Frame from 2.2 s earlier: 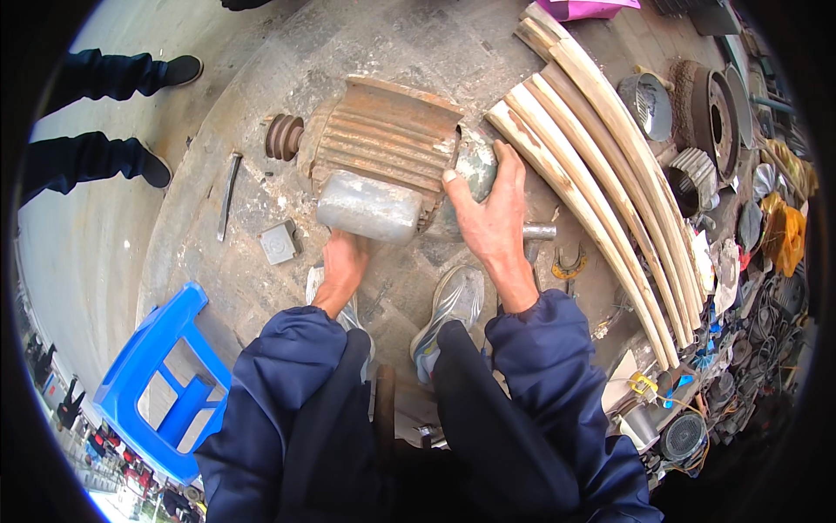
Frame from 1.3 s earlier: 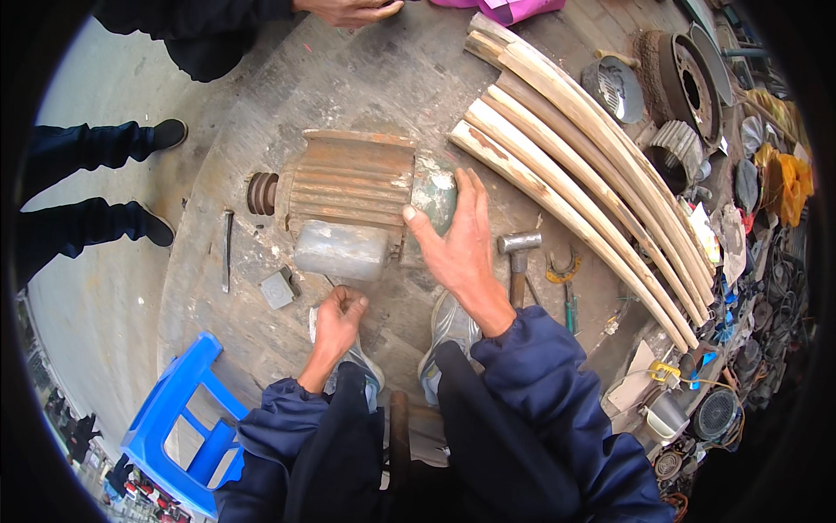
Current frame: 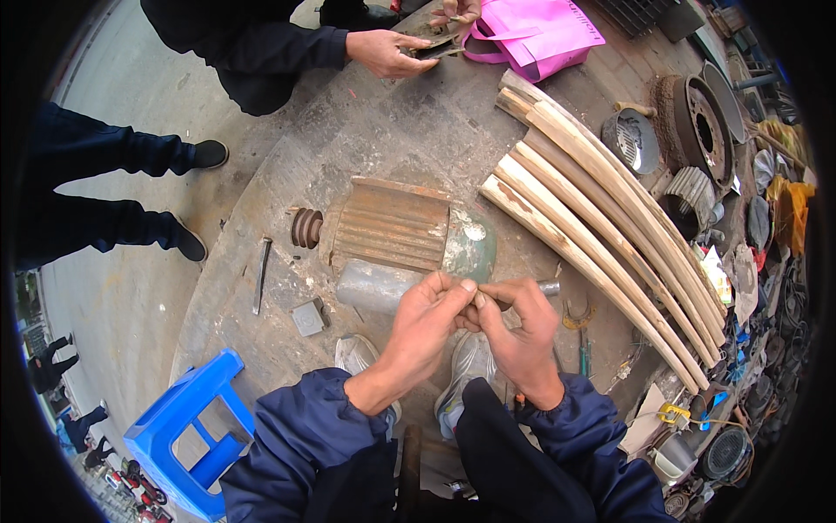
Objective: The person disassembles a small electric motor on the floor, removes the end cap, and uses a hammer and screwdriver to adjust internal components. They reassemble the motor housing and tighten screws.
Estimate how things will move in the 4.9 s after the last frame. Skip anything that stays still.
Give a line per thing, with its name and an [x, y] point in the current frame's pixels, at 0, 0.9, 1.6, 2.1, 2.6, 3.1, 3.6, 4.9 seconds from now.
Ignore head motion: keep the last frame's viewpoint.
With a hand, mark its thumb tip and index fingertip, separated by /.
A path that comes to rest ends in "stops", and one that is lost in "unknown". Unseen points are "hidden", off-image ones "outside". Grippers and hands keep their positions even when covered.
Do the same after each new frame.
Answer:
small metal screw: [475, 290] [458, 219] stops
left hand: [469, 284]/[472, 291] [452, 280]/[447, 239] stops
right hand: [480, 299]/[486, 288] [466, 222]/[467, 216] [463, 222]/[465, 215] [463, 220]/[468, 213] [463, 219]/[468, 212] [464, 220]/[466, 212] [460, 221]/[468, 213] [473, 225]/[471, 216]

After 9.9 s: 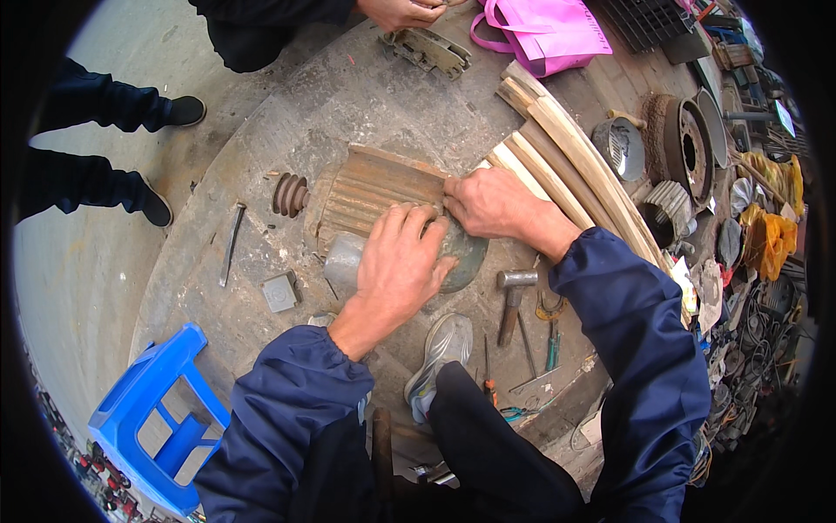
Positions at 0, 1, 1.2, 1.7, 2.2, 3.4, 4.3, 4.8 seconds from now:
orange and black screwdriver: [489, 382] [489, 382] [489, 382] [489, 382] [483, 381] [521, 149] [510, 147] [505, 144]
right hand: [453, 202]/[458, 197] [446, 198]/[460, 199] [442, 195]/[460, 198] [440, 195]/[457, 205] [481, 401]/[493, 393] [569, 98]/[567, 93] [561, 97]/[558, 91] [550, 89]/[553, 87]

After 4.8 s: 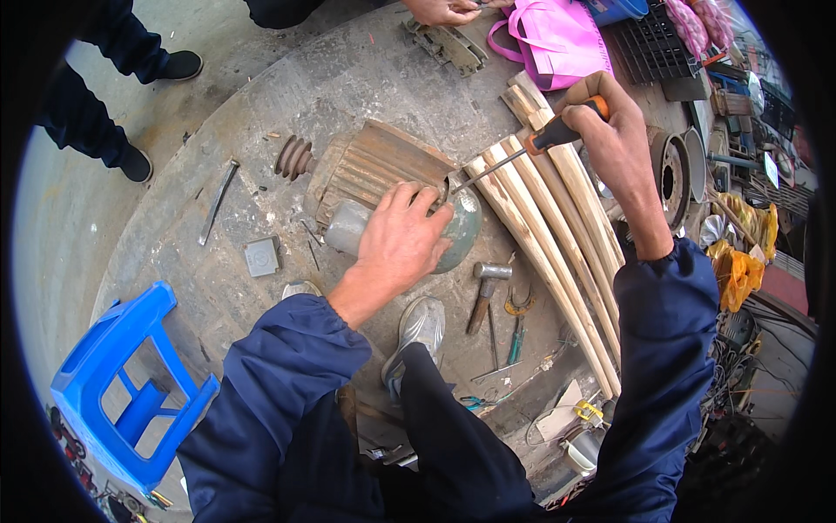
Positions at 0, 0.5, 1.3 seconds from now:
right hand: [567, 106]/[567, 105] [541, 90]/[565, 75] [551, 97]/[569, 101]

